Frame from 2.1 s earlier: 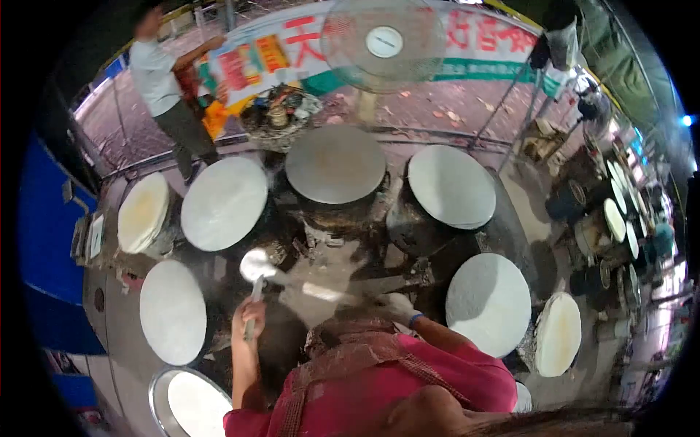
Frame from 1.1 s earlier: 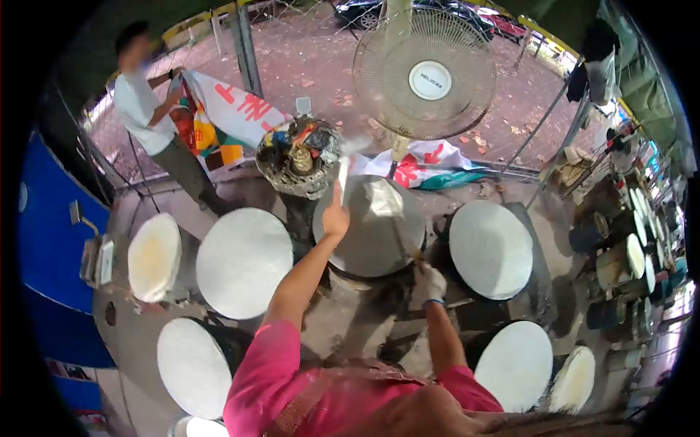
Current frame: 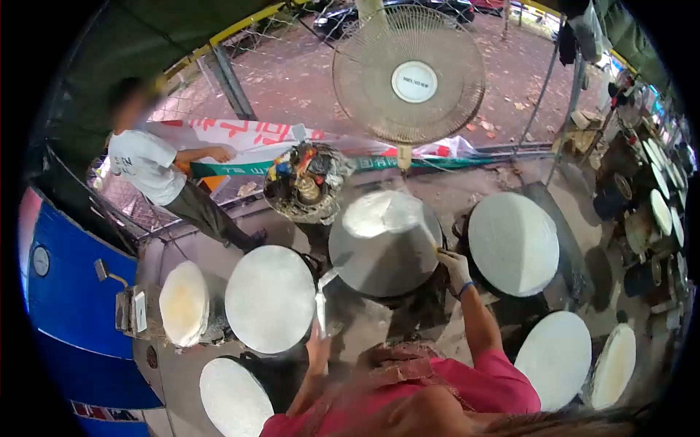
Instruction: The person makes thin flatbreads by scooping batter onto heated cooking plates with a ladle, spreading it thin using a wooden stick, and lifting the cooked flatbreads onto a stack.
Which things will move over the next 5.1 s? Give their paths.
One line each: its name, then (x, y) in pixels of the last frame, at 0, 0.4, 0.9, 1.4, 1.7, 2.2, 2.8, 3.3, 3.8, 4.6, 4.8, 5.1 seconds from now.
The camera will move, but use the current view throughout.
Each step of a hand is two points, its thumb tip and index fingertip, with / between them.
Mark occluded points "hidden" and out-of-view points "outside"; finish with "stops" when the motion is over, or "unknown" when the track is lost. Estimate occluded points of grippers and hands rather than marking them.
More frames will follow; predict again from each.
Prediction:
metal ladle with white handle: (320, 299) (321, 322) (325, 336) (323, 349) (325, 352) (327, 369) (314, 381) (299, 403) (295, 404) (341, 365) (345, 366) (337, 369)
long flat wooden stick: (427, 235) (413, 227) (382, 246) (390, 246) (383, 250) (391, 264) (458, 283) (412, 297) (401, 270) (405, 274) (429, 236) (420, 247)
left hand: (329, 337)/(317, 321) (340, 357)/(321, 340) (349, 365)/(331, 359) (349, 376)/(329, 369) (346, 378)/(338, 371) (353, 397)/(338, 385) (333, 409)/(322, 396) (315, 436)/(299, 417) outside (347, 402)/(342, 412) (354, 402)/(350, 412) (346, 401)/(344, 411)
right hand: (433, 256)/(429, 252) (436, 248)/(432, 249) (427, 259)/(423, 256) (435, 248)/(432, 248) (431, 249)/(430, 252) (444, 246)/(441, 247) (505, 289)/(509, 290) (430, 336)/(433, 329) (412, 313)/(414, 309) (433, 306)/(436, 301) (448, 272)/(452, 267) (430, 268)/(427, 264)

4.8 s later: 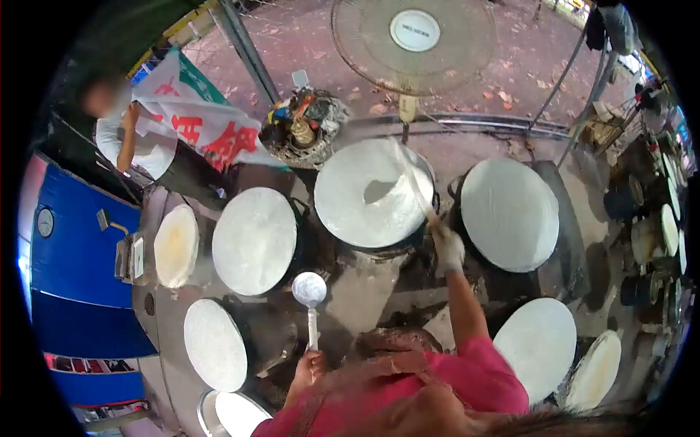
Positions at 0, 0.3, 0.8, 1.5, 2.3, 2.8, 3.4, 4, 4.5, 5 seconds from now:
metal ladle with white handle: (312, 315) (304, 316) (290, 314) (309, 241) (327, 288) (399, 332) (411, 316) (410, 290) (419, 296) (471, 351)
long flat wooden stick: (417, 189) (407, 200) (381, 210) (423, 215) (392, 256) (539, 315) (477, 262) (498, 180) (659, 254) (594, 431)
thin round flatbread: (510, 214) (510, 214) (510, 214) (510, 214) (510, 214) (510, 214) (510, 214) (511, 211) (604, 209) (601, 383)
left hand: (316, 354)/(311, 363) (309, 351)/(306, 362) (294, 342)/(287, 352) (319, 262)/(311, 271) (321, 321)/(314, 337) (388, 345)/(379, 356) (399, 330)/(391, 337) (397, 306)/(390, 308) (404, 305)/(395, 307) (461, 356)/(452, 363)
right hand: (432, 230)/(438, 226) (414, 224)/(412, 219) (405, 256)/(405, 251) (438, 252)/(443, 251) (412, 299)/(418, 298) (522, 362)/(525, 361) (505, 304)/(515, 291) (534, 223)/(537, 220) (626, 258)/(626, 258) (587, 412)/(585, 411)

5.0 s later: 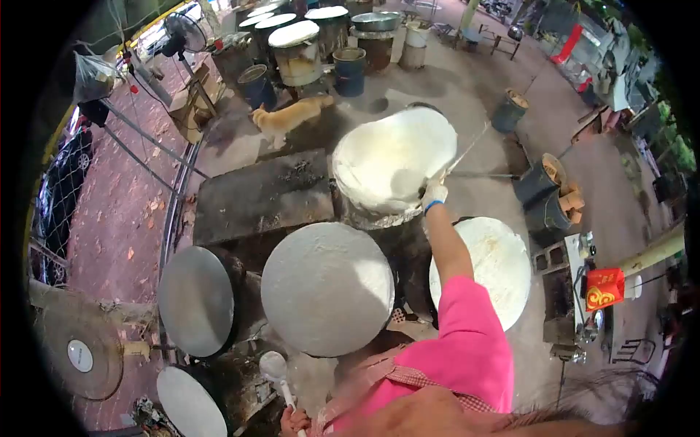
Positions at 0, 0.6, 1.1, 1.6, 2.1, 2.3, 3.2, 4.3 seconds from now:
metal ladle with white handle: (284, 388) (293, 409) (358, 416) (438, 400) outside outside outside outside
long flat wooden stick: (464, 153) (402, 196) (538, 330) (501, 368) (481, 360) (474, 360) (507, 56) (344, 245)
thin round flatbread: (394, 158) (399, 178) (399, 178) (399, 178) (399, 178) (399, 178) (399, 178) hidden
thin round flatbread: (487, 271) (487, 271) (487, 271) (487, 271) (487, 271) (481, 276) (421, 115) (382, 157)
left hand: (288, 398)/(290, 409) (296, 428)/outside (354, 433)/outside (432, 419)/(443, 408) outside outside outside outside
right hand: (429, 176)/(427, 179) (398, 245)/(404, 244) (528, 370)/(532, 368) (530, 387)/(538, 378) (515, 329)/(512, 325) (519, 323)/(518, 320) (509, 99)/(510, 101) (385, 270)/(378, 254)

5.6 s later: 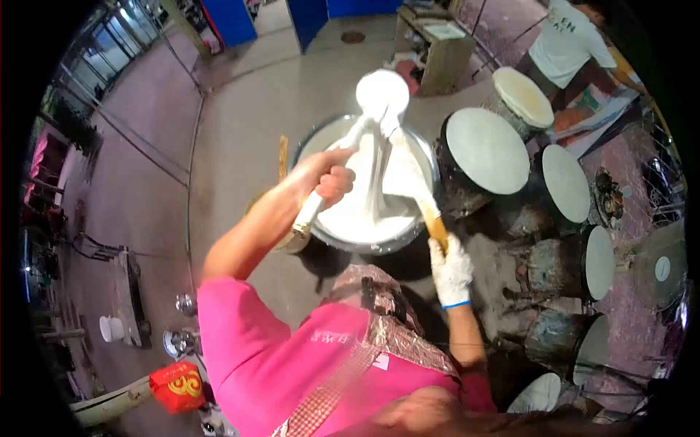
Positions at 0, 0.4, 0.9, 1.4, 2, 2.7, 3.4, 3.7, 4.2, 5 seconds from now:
metal ladle with white handle: (352, 140) (336, 33) (489, 262) outside outside (469, 424) (469, 404) (464, 388) (455, 364) (450, 366)
long flat wooden stick: (418, 186) (449, 97) (478, 314) outside outside outside outside outside outside outside
left hand: (348, 151)/(347, 156) (318, 88)/(323, 65) (458, 259)/(452, 266) outside outside (458, 403)/(468, 410) (449, 394)/(466, 394) (439, 380)/(455, 378) (428, 360)/(443, 356) (421, 366)/(434, 361)
right hand: (434, 241)/(447, 237) (460, 201)/(464, 194) (440, 360)/(444, 355) outside outside outside outside outside outside outside

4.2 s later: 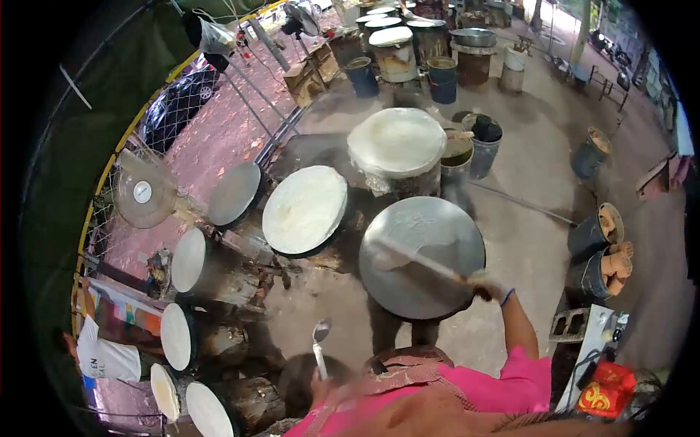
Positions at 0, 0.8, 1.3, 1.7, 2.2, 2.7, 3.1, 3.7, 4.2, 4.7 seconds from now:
metal ladle with white handle: (318, 351) (314, 367) (304, 375) (284, 376) (278, 384) (294, 376) (312, 365) (319, 370) (299, 365) (311, 336)
long flat wooden stick: (427, 262) (422, 285) (460, 313) (377, 321) (398, 330) (453, 308) (463, 282) (469, 246) (431, 307) (468, 289)
left hand: (332, 377)/(322, 366) (332, 393)/(323, 382) (318, 401)/(307, 388) (292, 406)/(284, 390) (287, 409)/(286, 400) (299, 402)/(297, 394) (317, 391)/(315, 385) (326, 395)/(322, 400) (301, 382)/(297, 390) (313, 354)/(306, 362)
right hand: (467, 276)/(464, 275) (480, 286)/(480, 287) (507, 321)/(509, 321) (390, 355)/(396, 347) (404, 363)/(411, 356) (454, 346)/(458, 346) (468, 327)/(471, 325) (466, 284)/(467, 287) (435, 335)/(437, 332) (474, 318)/(478, 317)

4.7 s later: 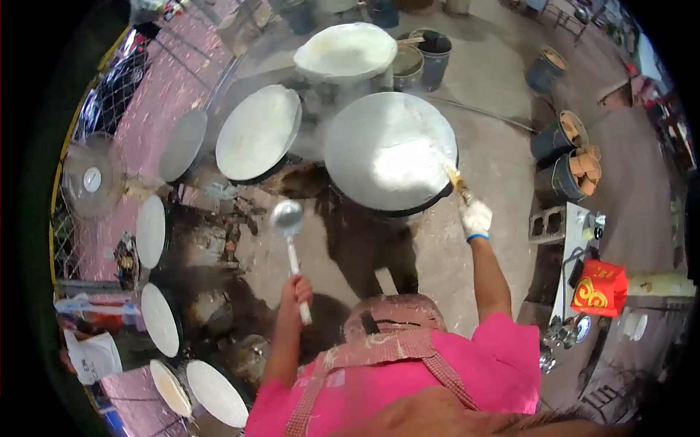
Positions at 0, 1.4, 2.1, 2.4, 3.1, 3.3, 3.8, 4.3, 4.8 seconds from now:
metal ladle with white handle: (292, 252) (234, 276) (210, 300) (208, 286) (222, 261) (212, 255) (236, 380) (341, 414) outside
long flat wooden stick: (448, 169) (253, 196) (234, 180) (203, 42) (404, 29) (370, 20) (182, 258) (289, 427) outside
thin round flatbread: (258, 132) (258, 132) (251, 136) (234, 81) (341, 53) (329, 48) hidden hidden hidden
left hand: (298, 274)/(293, 286) (242, 294)/(245, 283) (213, 309)/(216, 303) (212, 297)/(215, 290) (223, 276)/(226, 267) (216, 270)/(220, 263) (254, 382)/(252, 379) (338, 412)/(342, 409) outside
right hand: (461, 198)/(465, 198) (306, 186)/(305, 174) (256, 135)/(256, 130) (234, 46)/(241, 44) (384, 57)/(386, 64) (354, 52)/(356, 57) (203, 233)/(204, 231) (263, 411)/(257, 406) outside/(235, 433)

